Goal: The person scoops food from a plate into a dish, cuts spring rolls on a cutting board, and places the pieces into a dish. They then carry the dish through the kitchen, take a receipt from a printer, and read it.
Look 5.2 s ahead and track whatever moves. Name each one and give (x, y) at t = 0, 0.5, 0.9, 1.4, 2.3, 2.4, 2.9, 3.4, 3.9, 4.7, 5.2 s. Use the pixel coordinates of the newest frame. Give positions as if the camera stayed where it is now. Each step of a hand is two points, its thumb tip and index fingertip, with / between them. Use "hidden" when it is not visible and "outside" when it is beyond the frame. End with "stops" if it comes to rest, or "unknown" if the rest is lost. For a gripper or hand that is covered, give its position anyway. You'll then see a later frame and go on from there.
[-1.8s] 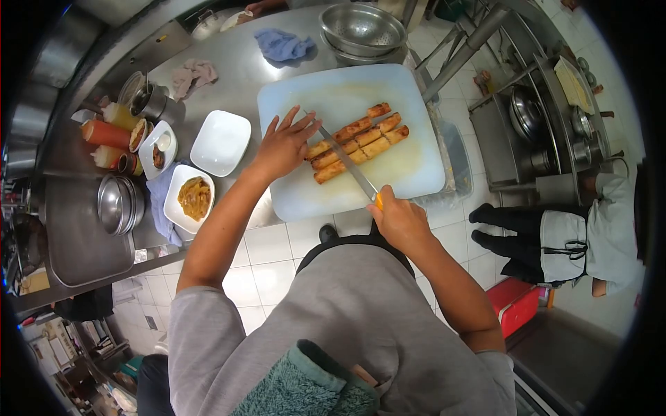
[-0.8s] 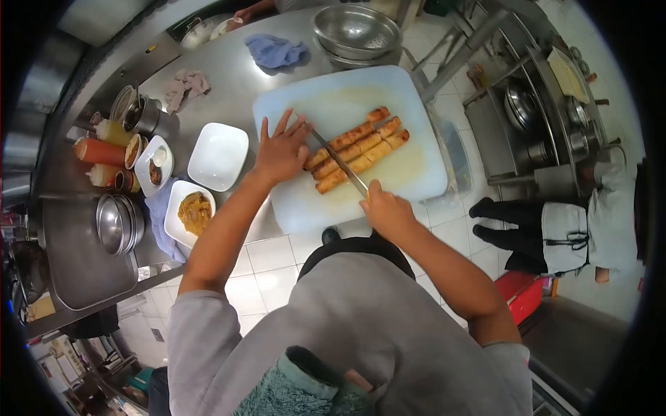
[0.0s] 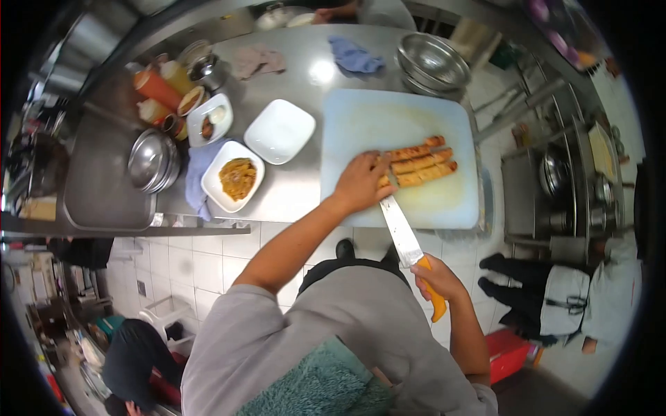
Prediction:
knife with orange handle: (406, 241) (373, 186) (484, 243) (490, 239) (358, 162) (385, 172) (443, 136) (412, 104) (408, 97) stops
bunch of three spring roll pieces: (383, 174) (294, 125) (303, 110) (298, 115) stops
bunch of three spring roll pieces: (442, 155) (442, 155) (442, 155) (448, 154) (275, 130) stops
left hand: (392, 190)/(387, 157) (308, 124)/(291, 109) (314, 112)/(300, 100) (450, 151)/(438, 124) (301, 116)/(280, 118) (302, 125)/(279, 122) (326, 124)/(307, 104) (310, 140)/(308, 136) (292, 141)/(280, 113) (301, 130)/(279, 109) (390, 154)/(390, 143)
right hand: (413, 267)/(414, 270) (381, 206)/(386, 212) (483, 278)/(480, 280) (495, 269)/(491, 273) (370, 166)/(378, 184) (403, 189)/(410, 197) (462, 175)/(465, 152) (411, 130)/(411, 114) (299, 132)/(285, 112) (305, 126)/(286, 105) (424, 146)/(418, 138)

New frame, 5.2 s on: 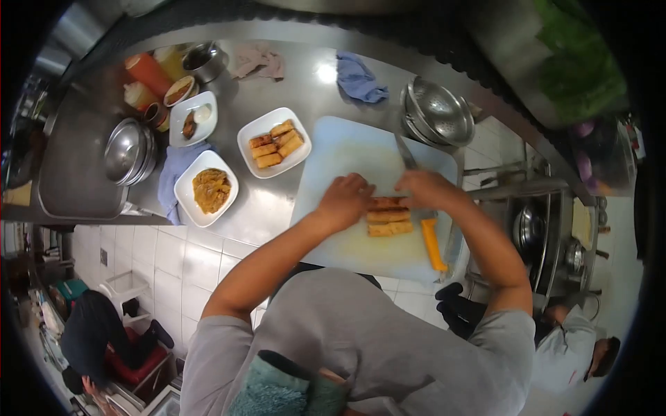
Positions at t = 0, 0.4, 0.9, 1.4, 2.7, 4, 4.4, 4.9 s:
dark spring roll piece: (378, 203) (333, 172) (262, 136) (260, 139) stops
dark spring roll piece: (399, 203) (379, 176) (279, 132) (282, 131) (272, 131) (280, 131) stops
golden spring roll piece: (378, 216) (378, 216) (378, 216) (378, 216) (378, 216) (380, 217) (326, 181) (266, 150)
golden spring roll piece: (400, 215) (400, 215) (400, 215) (400, 215) (400, 215) (399, 217) (361, 167) (285, 140)
left hand: (368, 205)/(371, 193) (330, 181)/(331, 175) (261, 146)/(258, 135) (357, 210)/(357, 194) (256, 148)/(254, 137) (376, 221)/(380, 212) (323, 192)/(324, 183) (267, 157)/(263, 144)
right hand: (405, 202)/(401, 191) (391, 178)/(390, 170) (289, 129)/(282, 118) (399, 202)/(394, 190) (283, 133)/(272, 124) (405, 216)/(402, 207) (365, 169)/(366, 162) (295, 139)/(288, 126)

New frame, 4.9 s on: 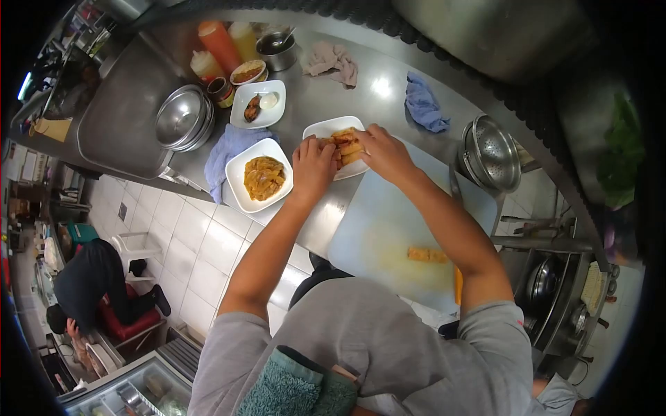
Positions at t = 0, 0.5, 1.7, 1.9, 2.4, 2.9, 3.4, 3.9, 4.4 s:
white square dish: (337, 148) (337, 148) (337, 148) (336, 148) (328, 146) (173, 247) (110, 253) (89, 234) (82, 197)
golden spring roll piece: (418, 254) (425, 254) (325, 143) (325, 143) hidden hidden hidden hidden hidden
golden spring roll piece: (438, 257) (440, 257) (347, 137) (347, 137) hidden hidden hidden hidden hidden
left hand: (331, 161)/(331, 147) (421, 263)/(426, 248) (319, 152)/(311, 136) (293, 220)/(283, 209) (304, 358)/(300, 355) (210, 320)/(213, 320) (179, 345)/(182, 345) (188, 315)/(196, 316) (82, 236)/(86, 236)
right hand: (364, 151)/(360, 137) (448, 264)/(448, 248) (358, 119)/(357, 110) (350, 124)/(350, 127) (359, 113)/(359, 118) (188, 216)/(190, 217) (112, 232)/(117, 234) (88, 217)/(92, 218) (83, 185)/(86, 186)

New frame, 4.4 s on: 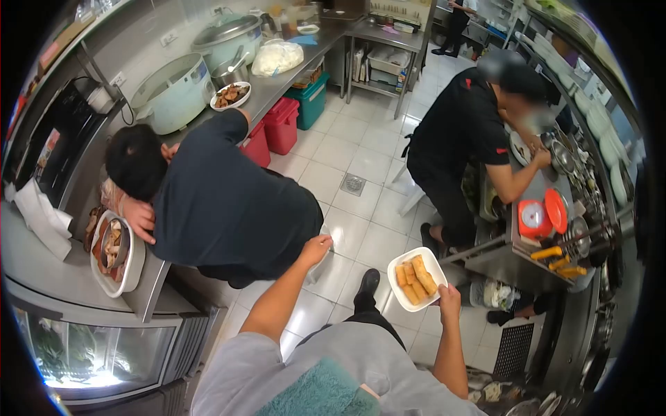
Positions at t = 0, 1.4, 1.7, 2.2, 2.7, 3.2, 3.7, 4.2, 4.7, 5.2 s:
white square dish: (417, 279) (376, 65) (371, 45) (367, 37) (358, 21) stops
white paper receipt: hidden hidden hidden hidden outside outside outside outside outside (311, 1)
white paper receipt: hidden hidden hidden hidden hidden hidden hidden outside outside (297, 3)
left hand: (331, 240)/(330, 238) (327, 115)/(319, 122) (347, 78)/(347, 89) (335, 64)/(335, 72) (324, 54)/(324, 59) (317, 29)/(317, 34) (322, 22)/(322, 27) outside outside outside/(299, 2)
right hand: (442, 285)/(436, 285) (389, 61)/(387, 65) (383, 42)/(382, 44) (374, 36)/(374, 39) (351, 17)/(349, 21) outside outside outside outside (312, 0)/(310, 1)

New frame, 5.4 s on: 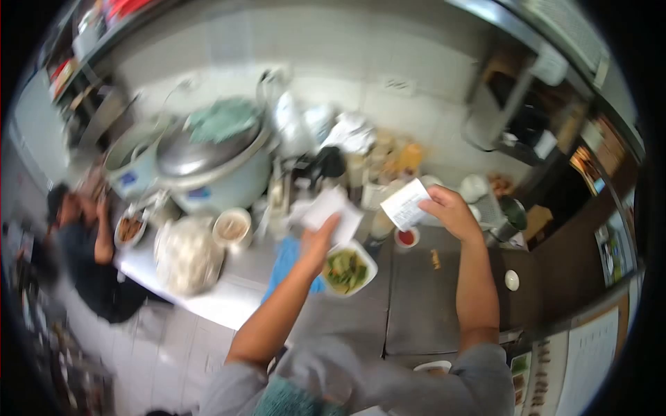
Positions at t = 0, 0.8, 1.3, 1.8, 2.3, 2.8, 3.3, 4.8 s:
white paper receipt: (407, 204) (516, 41) (510, 31) hidden hidden hidden hidden hidden
white paper receipt: (323, 211) (247, 304) (248, 302) (178, 336) (128, 370) (109, 362) (83, 362) hidden
white paper receipt: (347, 222) (217, 287) (218, 279) (155, 325) (121, 349) (103, 362) hidden hidden
left hand: (335, 216)/(334, 211) (251, 307)/(256, 298) (247, 304)/(252, 299) (184, 342)/(192, 332) (124, 383)/(131, 367) (102, 374)/(109, 364) (89, 380)/(99, 377) unknown
right hand: (420, 204)/(417, 201) (527, 38)/(536, 44) (507, 54)/(512, 52) (194, 351)/(181, 341) (124, 362)/(125, 361) (107, 354)/(109, 355) (79, 356)/(81, 357) unknown

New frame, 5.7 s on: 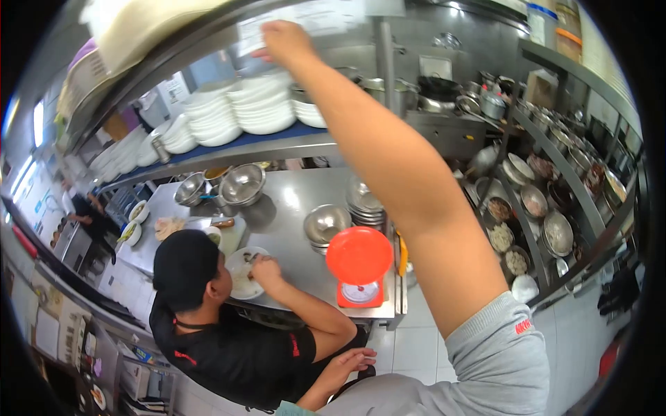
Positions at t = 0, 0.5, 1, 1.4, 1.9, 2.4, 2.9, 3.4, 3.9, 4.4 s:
white paper receipt: hidden hidden hidden outside outside outside outside outside (437, 415) (515, 403)
left hand: (361, 357)/(372, 354) (404, 345)/(410, 346) (453, 364)/(454, 356) (462, 390)/(461, 384) (429, 387)/(426, 384) (398, 394)/(405, 390) (401, 390)/(407, 384) (405, 386)/(411, 381) (418, 385)/(424, 380) (516, 396)/(508, 401)
right hand: (265, 33)/(260, 31) (352, 230)/(351, 234) (458, 412)/(459, 410) outside outside outside outside outside outside (517, 406)/(511, 407)

